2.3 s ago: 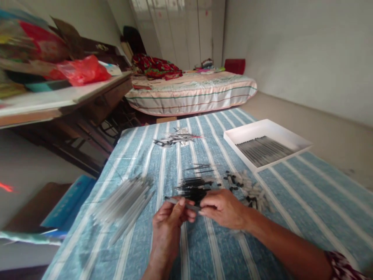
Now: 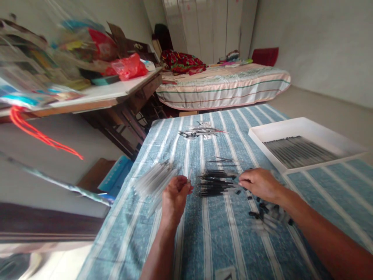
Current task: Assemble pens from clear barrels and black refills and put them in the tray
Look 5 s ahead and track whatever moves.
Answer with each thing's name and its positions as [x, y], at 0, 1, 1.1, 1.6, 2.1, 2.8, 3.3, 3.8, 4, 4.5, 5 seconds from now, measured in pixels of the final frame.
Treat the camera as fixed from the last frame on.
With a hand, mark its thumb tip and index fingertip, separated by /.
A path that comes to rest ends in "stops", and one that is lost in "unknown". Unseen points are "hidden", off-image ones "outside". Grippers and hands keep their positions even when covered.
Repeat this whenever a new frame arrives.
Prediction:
clear pen barrel: [182, 187] [193, 194] [194, 195] [203, 202] [207, 193] [211, 198] [212, 200] [214, 203] stops
black pen refill: [231, 184] [226, 184] [226, 185] [225, 191] hidden hidden hidden hidden hidden hidden hidden
small black end plug: hidden hidden hidden hidden hidden hidden [252, 211] [241, 202] [233, 198] [230, 200] [227, 200]
left hand: [191, 182]/[187, 179] [203, 192]/[208, 185] [204, 194]/[209, 187] [212, 202]/[218, 205] [213, 194]/[216, 184] [220, 200]/[224, 191] [221, 202]/[226, 193] [224, 207]/[229, 199] [225, 209]/[232, 200] [225, 209]/[231, 200] [222, 208]/[230, 201]

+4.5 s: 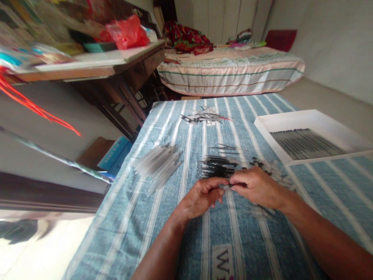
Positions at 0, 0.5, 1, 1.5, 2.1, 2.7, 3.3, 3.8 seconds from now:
left hand: [225, 193]/[232, 185] [222, 192]/[231, 186] [223, 194]/[232, 192] [223, 195]/[227, 201] [223, 193]/[227, 197] stops
right hand: [235, 184]/[232, 191] [232, 183]/[231, 192] [232, 186]/[232, 193] [232, 192]/[229, 191] [227, 190]/[229, 191] [225, 186]/[233, 195] stops

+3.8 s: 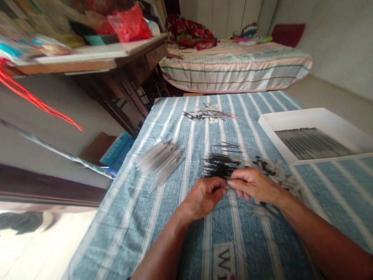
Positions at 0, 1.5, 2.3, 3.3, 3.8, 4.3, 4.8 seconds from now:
clear pen barrel: [218, 187] [198, 169] [192, 167] [212, 181] [212, 177] [215, 175] [229, 167]
small black end plug: [228, 184] [193, 152] [183, 151] [195, 158] [193, 159] [200, 155] [212, 153]
translucent pen cap: hidden hidden [253, 191] [230, 203] [228, 194] [227, 191] [242, 178]
left hand: [226, 191]/[230, 194] [203, 163]/[198, 170] [196, 160]/[194, 167] [211, 166]/[207, 172] [212, 168]/[211, 173] [217, 167]/[216, 172] [225, 171]/[223, 172]
right hand: [228, 184]/[236, 191] [236, 180]/[238, 184] [255, 196]/[256, 200] [233, 206]/[239, 209] [226, 195]/[228, 201] [224, 191]/[231, 201] [241, 176]/[243, 183]

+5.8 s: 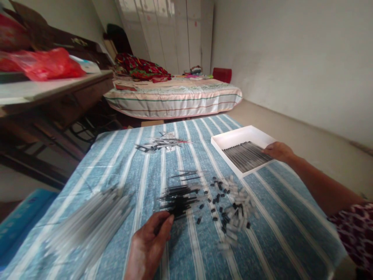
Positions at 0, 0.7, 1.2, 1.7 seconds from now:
left hand: [173, 218]/[171, 219] [169, 217]/[169, 218] [121, 225]/[123, 222] [126, 229]/[128, 228]

